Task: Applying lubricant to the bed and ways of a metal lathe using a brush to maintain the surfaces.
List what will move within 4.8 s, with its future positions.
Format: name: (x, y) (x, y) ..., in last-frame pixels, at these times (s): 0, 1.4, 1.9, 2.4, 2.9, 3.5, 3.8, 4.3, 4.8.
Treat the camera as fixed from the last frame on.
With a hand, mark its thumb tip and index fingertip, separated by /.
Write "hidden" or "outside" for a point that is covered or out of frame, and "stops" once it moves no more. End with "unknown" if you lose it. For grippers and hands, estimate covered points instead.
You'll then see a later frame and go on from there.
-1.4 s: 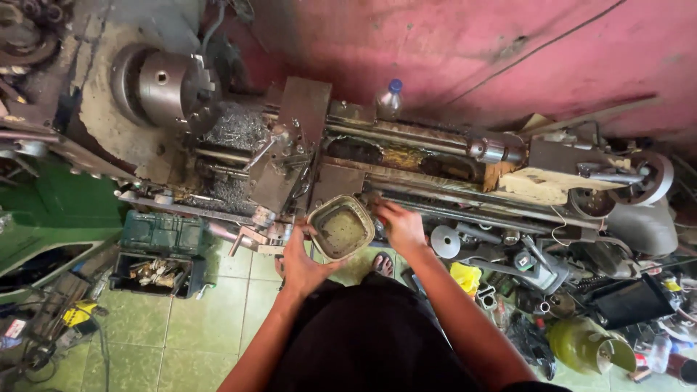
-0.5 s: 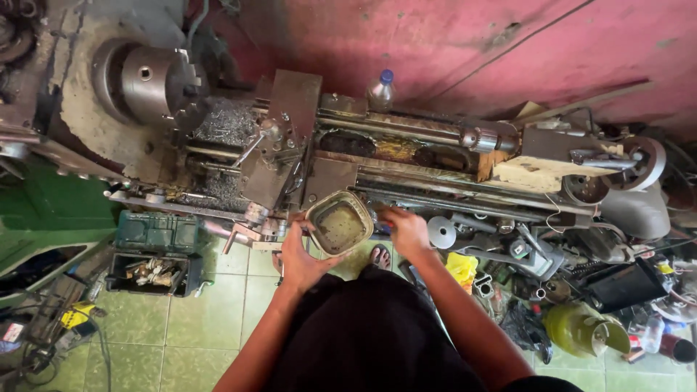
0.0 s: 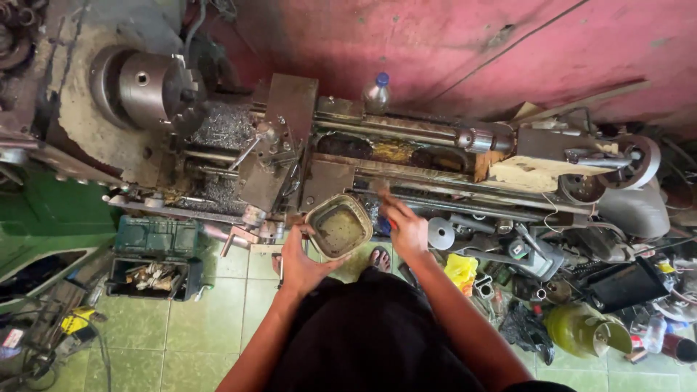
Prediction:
square plastic oil container: (339, 226) (342, 227) (352, 225) (348, 225) (351, 226) (341, 226) (329, 226) (306, 224) (307, 222)
paintbrush with red-tipped handle: (386, 200) (431, 214) (435, 222) (471, 207) (459, 217) (478, 206) (424, 198) (416, 194) (385, 188)
left hand: (342, 258)/(311, 234) (349, 257)/(316, 232) (357, 258)/(324, 231) (353, 259)/(320, 233) (354, 258)/(322, 231) (346, 258)/(312, 229) (336, 257)/(300, 227) (312, 257)/(277, 229) (309, 254)/(276, 228)
right hand: (393, 216)/(380, 212) (436, 222)/(424, 220) (437, 226)/(426, 222) (472, 210)/(463, 208) (456, 217)/(452, 213) (476, 209)/(475, 207) (427, 198)/(429, 200) (415, 193)/(412, 193) (381, 186)/(379, 186)

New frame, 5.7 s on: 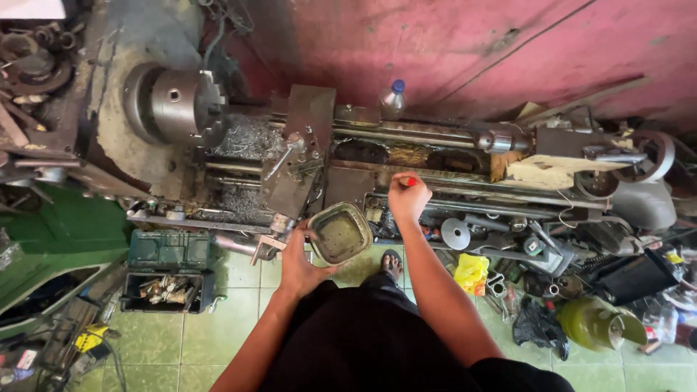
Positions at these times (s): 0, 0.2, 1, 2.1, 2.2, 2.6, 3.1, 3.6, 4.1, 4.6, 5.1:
square plastic oil container: (340, 233) (341, 232) (328, 234) (316, 227) stops
paintbrush with red-tipped handle: (401, 180) (409, 182) (409, 179) (414, 178) (408, 176) (415, 177) (408, 170) (400, 179) (412, 178) (424, 176) (418, 190)
left hand: (338, 265)/(312, 240) (337, 262)/(312, 241) (329, 265)/(302, 244) (321, 255)/(287, 236) stops
right hand: (395, 178)/(394, 181) (408, 179)/(406, 181) (404, 178)/(403, 179) (409, 178)/(410, 177) (408, 174)/(409, 174) (411, 176)/(412, 177) (403, 173)/(400, 175) (396, 177)/(396, 178) (406, 179)/(407, 179) (420, 175)/(420, 174) (413, 190)/(415, 190)

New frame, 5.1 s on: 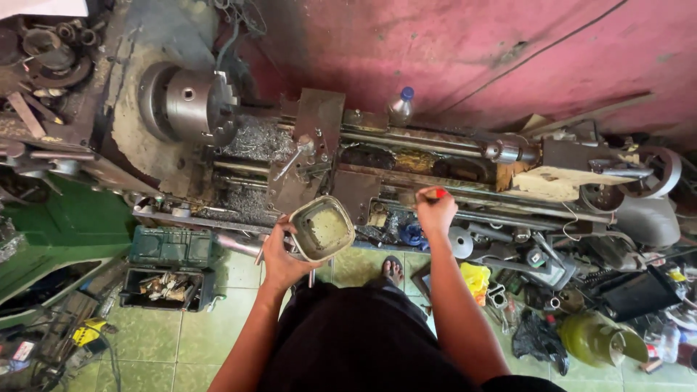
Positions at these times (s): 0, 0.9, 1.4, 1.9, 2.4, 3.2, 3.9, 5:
square plastic oil container: (321, 228) (320, 228) (322, 228) (327, 231) (334, 225) (301, 251) (301, 267) (313, 268)
paintbrush with red-tipped handle: (423, 196) (428, 198) (397, 193) (392, 214) (354, 225) (356, 187) (318, 203) (297, 197)
left hand: (324, 258)/(293, 235) (326, 256)/(293, 234) (327, 256)/(293, 238) (330, 259)/(300, 238) (346, 259)/(311, 229) (313, 278)/(273, 259) (309, 297)/(273, 272) (320, 297)/(288, 270)
right hand: (417, 196)/(419, 196) (429, 192)/(423, 192) (391, 193)/(391, 194) (375, 218)/(385, 213) (352, 222)/(351, 229) (352, 186)/(359, 187) (311, 204)/(317, 204) (303, 198)/(291, 198)

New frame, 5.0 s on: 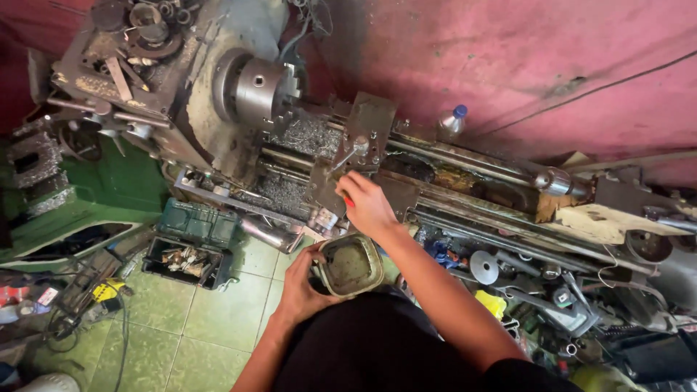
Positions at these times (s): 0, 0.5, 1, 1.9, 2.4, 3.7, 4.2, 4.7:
paintbrush with red-tipped handle: (344, 194) (346, 207) (363, 209) (364, 206) (369, 207) (380, 202) (386, 185) (399, 183)
right hand: (349, 195)/(339, 194) (343, 215)/(341, 216) (365, 219)/(360, 221) (362, 209)/(364, 213) (359, 210)/(364, 212) (371, 201)/(374, 206) (387, 179)/(393, 184) (398, 176)/(405, 183)

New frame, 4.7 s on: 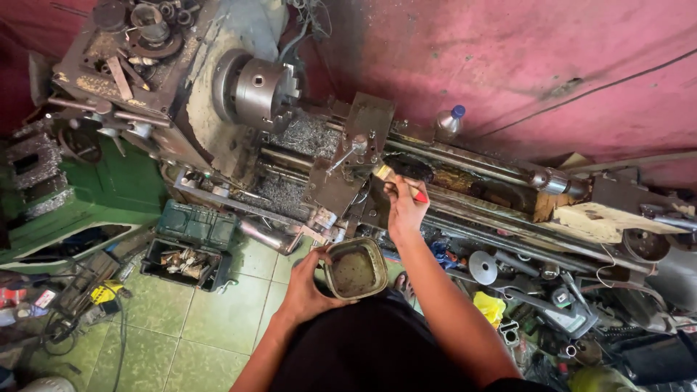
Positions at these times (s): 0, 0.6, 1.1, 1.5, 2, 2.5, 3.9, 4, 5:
paintbrush with red-tipped handle: (397, 182) (394, 178) (393, 184) (385, 185) (412, 180) (393, 186) (393, 195) (398, 189) (384, 213)
right hand: (397, 176)/(403, 182) (396, 171)/(405, 176) (394, 180)/(405, 188) (385, 178)/(395, 184) (417, 175)/(425, 189) (397, 181)/(409, 186) (392, 188)/(400, 192) (398, 184)/(406, 190) (381, 208)/(392, 209)

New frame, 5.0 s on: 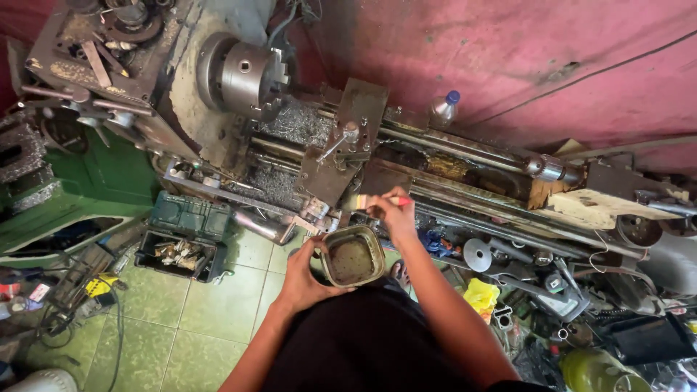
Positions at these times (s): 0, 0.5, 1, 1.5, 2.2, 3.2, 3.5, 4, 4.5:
square plastic oil container: (353, 257) (353, 258) (353, 261) (342, 260) (276, 225) (276, 227) (278, 224) (290, 220) (300, 222)
paintbrush with red-tipped handle: (378, 201) (385, 201) (367, 219) (369, 223) (361, 233) (358, 239) (358, 230) (394, 217) (366, 221)
left hand: (352, 288)/(323, 253) (352, 291)/(324, 256) (350, 293)/(324, 257) (341, 292)/(312, 258) (298, 253)/(250, 244) (298, 254)/(249, 245) (300, 253)/(250, 242) (307, 250)/(260, 237) (318, 251)/(272, 235)
right hand: (375, 196)/(385, 197) (385, 196)/(391, 200) (360, 216)/(368, 217) (359, 221)/(363, 226) (362, 234)/(360, 239) (346, 236)/(349, 242) (350, 232)/(353, 233) (394, 206)/(400, 213) (357, 220)/(364, 221)

